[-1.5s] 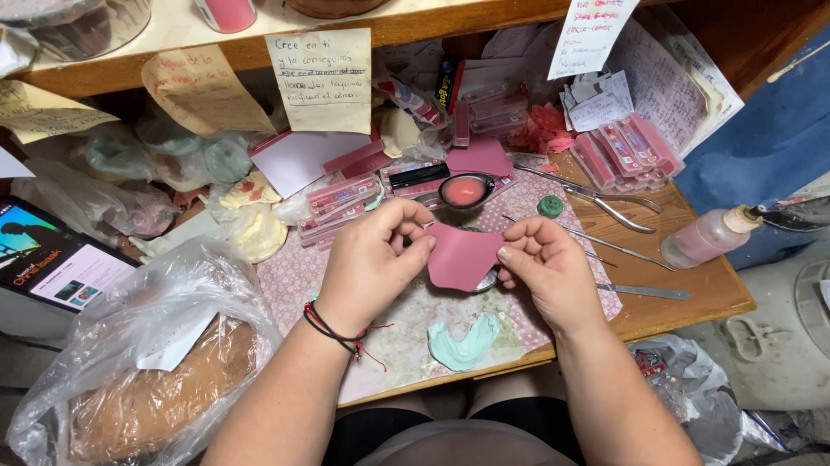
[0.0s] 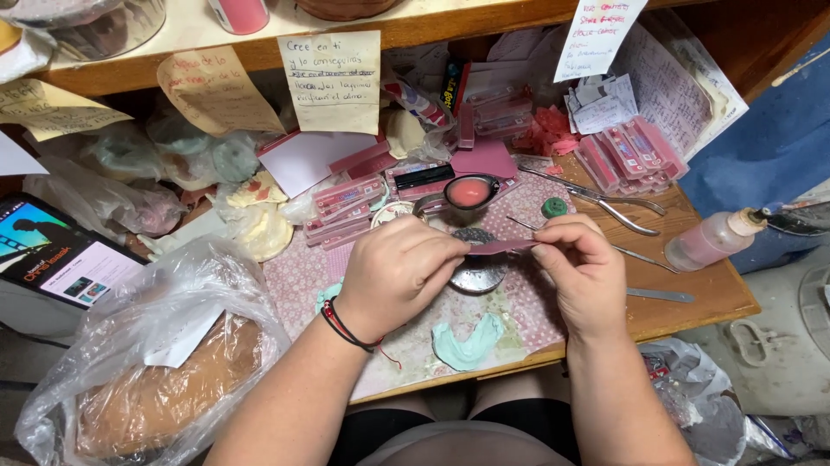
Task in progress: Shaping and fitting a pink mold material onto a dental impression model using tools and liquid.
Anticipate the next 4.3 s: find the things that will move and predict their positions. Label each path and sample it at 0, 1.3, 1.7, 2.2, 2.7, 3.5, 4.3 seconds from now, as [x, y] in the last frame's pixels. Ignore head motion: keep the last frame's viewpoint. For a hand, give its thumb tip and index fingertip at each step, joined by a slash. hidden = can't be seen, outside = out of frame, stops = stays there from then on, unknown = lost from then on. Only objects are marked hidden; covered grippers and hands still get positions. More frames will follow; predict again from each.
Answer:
pink wax sheet: [499, 246] [468, 245] [466, 258] [465, 264] [486, 239] [503, 248] [465, 240]
left hand: [462, 251]/[466, 249] [428, 234]/[425, 240] [433, 239]/[432, 225] [434, 241]/[434, 228] [457, 241]/[465, 230] [463, 258]/[462, 262] [422, 231]/[420, 237]
right hand: [533, 243]/[538, 236] [501, 260]/[504, 252] [502, 249]/[517, 236] [497, 254]/[520, 245] [508, 253]/[512, 243] [543, 240]/[549, 236] [500, 260]/[503, 255]

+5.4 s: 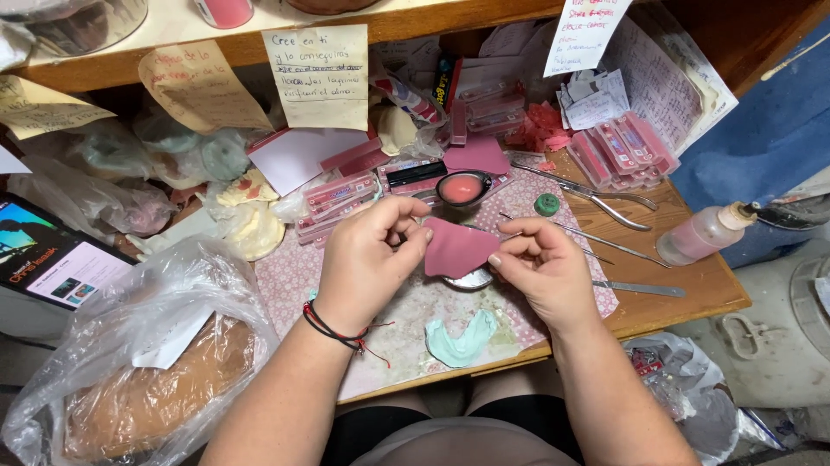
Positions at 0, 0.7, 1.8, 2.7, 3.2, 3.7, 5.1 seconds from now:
pink wax sheet: [458, 249] [495, 243] [472, 343] [466, 346] [462, 346] [462, 346] [471, 372]
mint green horseshoe-shaped dental model: [462, 343] [462, 343] hidden hidden hidden hidden [499, 348]
left hand: [423, 236]/[424, 216] [449, 249]/[451, 252] [426, 346]/[428, 352] [428, 337]/[433, 342] [442, 340]/[430, 317] [446, 337]/[435, 338] [456, 362]/[448, 363]
right hand: [489, 259]/[504, 230] [533, 240]/[542, 232] [510, 329]/[516, 318] [493, 338]/[501, 334] [488, 340]/[496, 331] [478, 327]/[490, 310] [489, 337]/[499, 343]

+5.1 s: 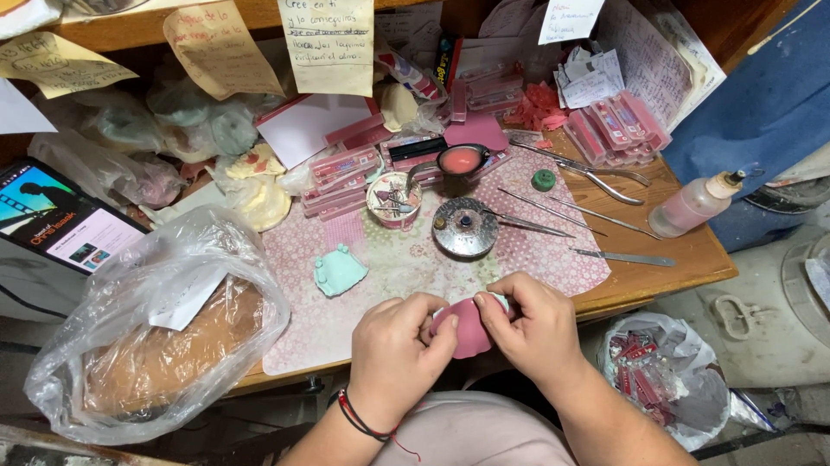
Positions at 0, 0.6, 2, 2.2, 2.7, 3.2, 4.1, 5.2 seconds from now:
pink wax sheet: [464, 328] [473, 321] [473, 338] [471, 339] [489, 336] [462, 326] [475, 335] [459, 285]
plastic torch bottle with pink liquid: [694, 205] [694, 205] [694, 205] [694, 205] [694, 205] [694, 205] [694, 205] [685, 228]
left hand: [449, 317]/[442, 318] [466, 337]/[479, 328] [463, 368]/[477, 361] [448, 368]/[475, 369] [479, 406]/[460, 345] [439, 323]/[441, 316] [458, 326]/[455, 316] [434, 282]/[436, 280]
right hand: [481, 296]/[491, 303] [483, 292]/[502, 303] [494, 365]/[487, 353] [505, 360]/[501, 343] [516, 353]/[518, 344] [505, 349]/[490, 329] [493, 309]/[492, 297] [645, 230]/[713, 218]

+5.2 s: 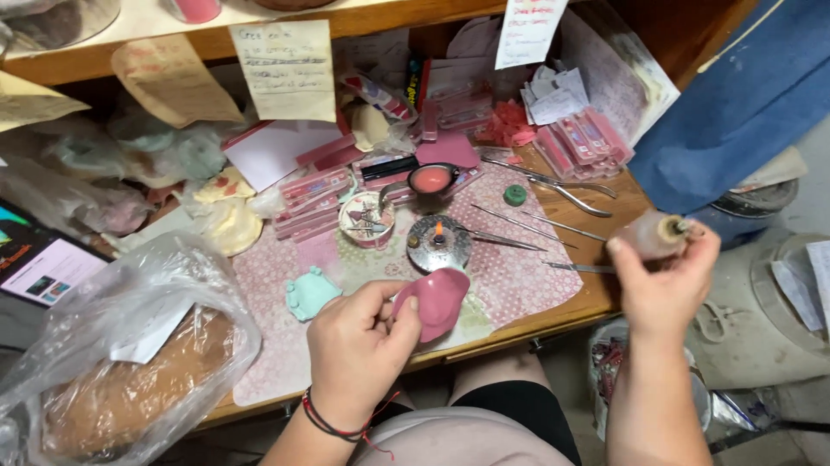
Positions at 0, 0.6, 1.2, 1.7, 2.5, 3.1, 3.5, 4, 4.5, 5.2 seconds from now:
pink wax sheet: [434, 303] [437, 300] [436, 303] [432, 312] [442, 317] [444, 317] [450, 335] [450, 343] [447, 341] [454, 326]
plastic torch bottle with pink liquid: [652, 238] [504, 321] [505, 323] [658, 239] [659, 223] stops
long thin metal wax carver: [565, 227] [565, 227] [565, 227] [565, 227] [568, 228] [542, 222] stops
left hand: [409, 302]/[411, 299] [411, 301]/[409, 302] [409, 304]/[410, 301] [407, 311]/[411, 306] [422, 314]/[421, 314] [419, 316]/[420, 314] [431, 327]/[430, 325] [432, 332]/[428, 333] [422, 333]/[420, 333] [463, 383]/[456, 335]
right hand: [616, 241]/[678, 228] [476, 338]/[518, 296] [478, 336]/[516, 301] [622, 249]/[673, 229] [603, 237]/[604, 235] [531, 247]/[525, 247] [467, 303]/[486, 308] [465, 306]/[496, 324] [475, 325]/[473, 293] [483, 302]/[489, 286]

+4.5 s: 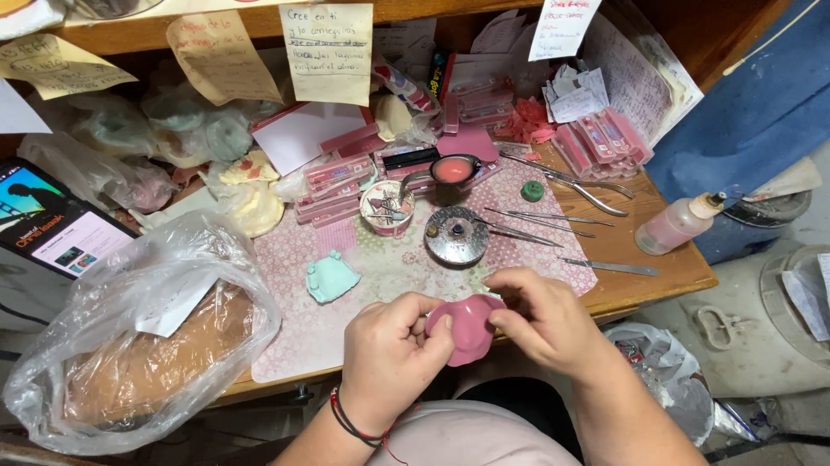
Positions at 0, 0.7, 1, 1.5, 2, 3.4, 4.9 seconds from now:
pink wax sheet: [464, 329] [473, 314] [472, 327] [468, 340] [491, 334] [434, 332] [436, 291]
flat-handled metal scalpel: [610, 267] [610, 267] [610, 267] [610, 267] [610, 267] [595, 275] [537, 333]
left hand: [441, 320]/[438, 319] [483, 367]/[476, 322] [454, 346]/[475, 339] [451, 361]/[476, 361] [470, 355]/[448, 319] [432, 320]/[428, 300] [442, 311]/[431, 254]
right hand: [492, 315]/[490, 284] [499, 293]/[506, 279] [500, 303]/[499, 286] [494, 365]/[493, 358] [507, 347]/[514, 343] [628, 290]/[608, 269] [498, 316]/[495, 301]

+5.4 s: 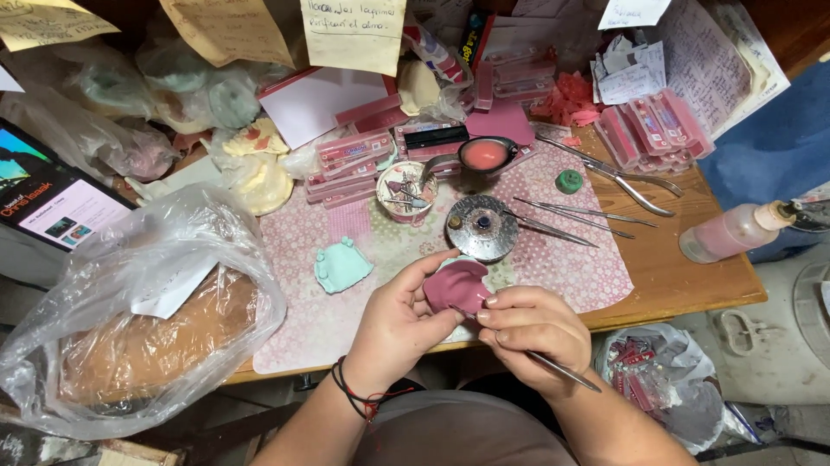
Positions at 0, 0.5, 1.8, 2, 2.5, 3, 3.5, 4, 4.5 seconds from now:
pink wax sheet: [458, 289] [458, 287] [461, 302] [463, 305] [461, 303] [447, 290] [465, 300] [470, 279] [467, 280]
mint green horseshoe-shaped dental model: [458, 263] [458, 263] [461, 272] [466, 274] [463, 273] [432, 264] [459, 256] [490, 247] [486, 247]
plastic torch bottle with pink liquid: [731, 233] [731, 233] [731, 233] [731, 233] [731, 233] [731, 233] [732, 229] [547, 322] [529, 329]
flat-handled metal scalpel: [551, 364] [547, 359] [550, 322] [556, 321] [581, 323] [805, 370] [737, 273] [599, 363] [577, 374]
left hand: [461, 316]/[457, 256] [464, 317]/[458, 259] [461, 310]/[456, 265] [461, 312]/[457, 267] [459, 309]/[454, 267] [448, 297]/[434, 261] [447, 291]/[449, 257] [461, 310]/[451, 268] [457, 326]/[445, 278]
right hand: [482, 338]/[496, 341] [482, 334]/[497, 338] [500, 319]/[515, 323] [504, 320]/[520, 323] [522, 317]/[538, 326] [778, 310]/[769, 309] [696, 240]/[754, 254] [525, 347]/[581, 333] [503, 352]/[568, 348]

